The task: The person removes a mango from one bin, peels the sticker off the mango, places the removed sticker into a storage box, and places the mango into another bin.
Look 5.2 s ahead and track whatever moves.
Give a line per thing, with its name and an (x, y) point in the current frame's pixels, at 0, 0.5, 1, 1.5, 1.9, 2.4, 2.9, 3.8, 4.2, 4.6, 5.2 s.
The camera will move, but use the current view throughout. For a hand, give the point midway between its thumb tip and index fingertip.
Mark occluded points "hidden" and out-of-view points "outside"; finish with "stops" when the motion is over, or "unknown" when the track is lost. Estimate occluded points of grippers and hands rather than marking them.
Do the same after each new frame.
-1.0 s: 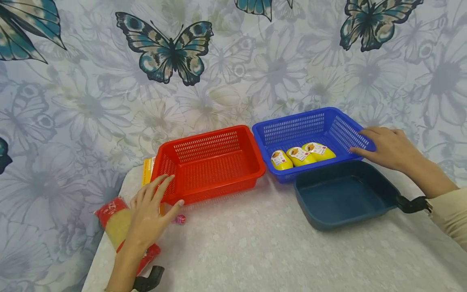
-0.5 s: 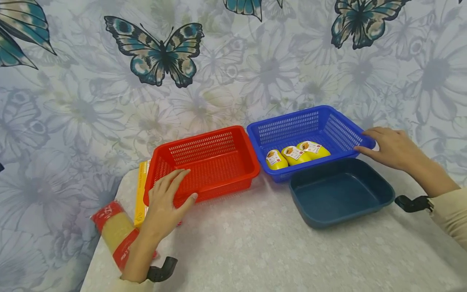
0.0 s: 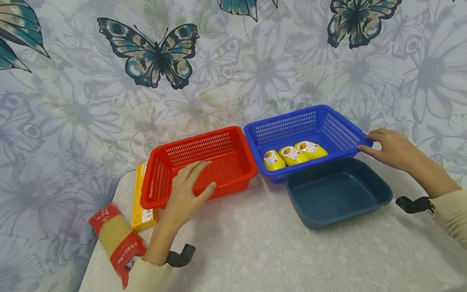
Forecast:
yellow mango: (313, 150) (313, 150) (313, 150) (313, 150) (313, 150) (313, 150) (313, 150) (315, 147) (315, 137) (308, 142) (282, 153)
white fruit label sticker: (307, 147) (307, 147) (307, 147) (307, 147) (307, 147) (307, 147) (307, 147) (313, 141) (311, 130) (304, 134) (276, 145)
left hand: (208, 173) (237, 157) (267, 140) (284, 133) (291, 130) (300, 134) (304, 141) (307, 148) (306, 139) (300, 143) (274, 153)

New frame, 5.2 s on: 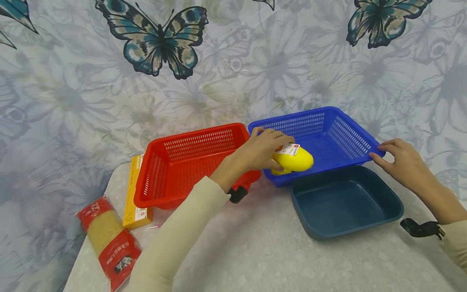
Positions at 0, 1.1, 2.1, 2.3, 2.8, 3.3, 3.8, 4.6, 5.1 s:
yellow mango: (293, 158) (261, 191) (242, 220) (242, 227) (236, 236) (235, 247) (228, 248) (232, 244) (231, 245)
white fruit label sticker: (287, 149) (254, 183) (235, 212) (235, 220) (228, 228) (229, 238) (220, 243) (230, 234) (228, 235)
left hand: (283, 156) (253, 188) (235, 216) (235, 222) (228, 233) (226, 243) (218, 237) stops
right hand: (368, 153) (370, 154) (371, 154) (371, 154) (370, 154) (371, 154) (372, 153) (356, 149) (306, 177)

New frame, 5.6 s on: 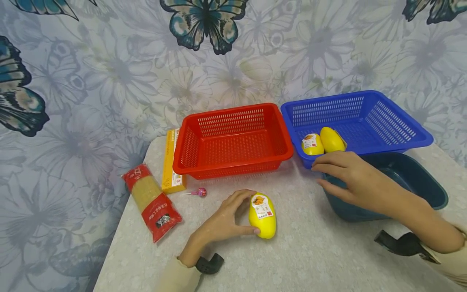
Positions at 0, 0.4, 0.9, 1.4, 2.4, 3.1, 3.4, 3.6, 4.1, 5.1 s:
white fruit label sticker: (261, 206) (261, 206) (262, 206) (262, 206) (260, 206) (260, 206) (258, 201) (258, 198) (269, 178) (334, 166)
right hand: (309, 179) (294, 190) (278, 204) (272, 211) (264, 214) (264, 213) (261, 206) (260, 201) (272, 178) (340, 162)

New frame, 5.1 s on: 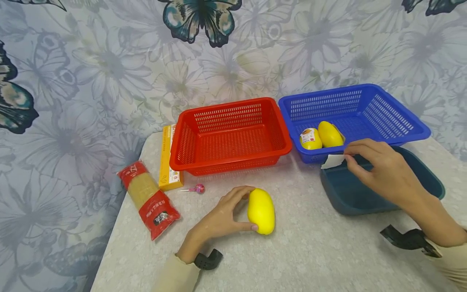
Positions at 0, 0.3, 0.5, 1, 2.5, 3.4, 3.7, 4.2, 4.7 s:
white fruit label sticker: (333, 161) (341, 162) (346, 163) (352, 170) (344, 197) stops
right hand: (339, 158) (348, 158) (351, 160) (357, 162) (321, 157) (290, 152) (283, 152) (278, 154) (278, 156)

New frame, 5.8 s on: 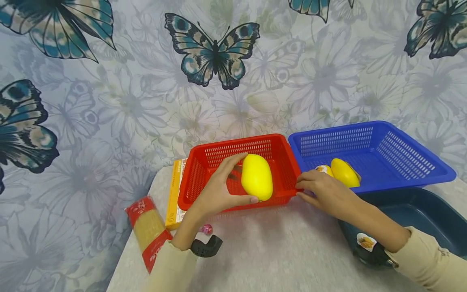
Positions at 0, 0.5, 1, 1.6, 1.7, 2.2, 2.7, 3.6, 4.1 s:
yellow mango: (257, 177) (261, 152) (266, 149) (267, 154) (268, 155) (269, 166) stops
left hand: (248, 175) (252, 150) (258, 146) (261, 153) (261, 154) (264, 164) (267, 163) (260, 160) (243, 156)

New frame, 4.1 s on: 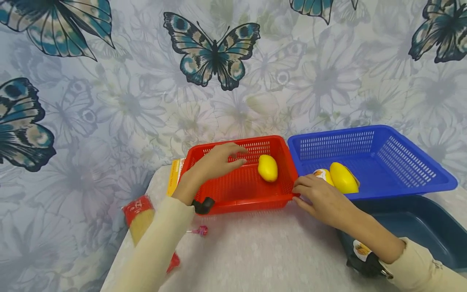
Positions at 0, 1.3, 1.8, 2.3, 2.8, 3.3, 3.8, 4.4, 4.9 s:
left hand: (241, 158) (172, 196) (174, 198) (175, 198) stops
right hand: (287, 198) (287, 198) (289, 197) (314, 192) (345, 185) (379, 176) (403, 173) (423, 172) (440, 176)

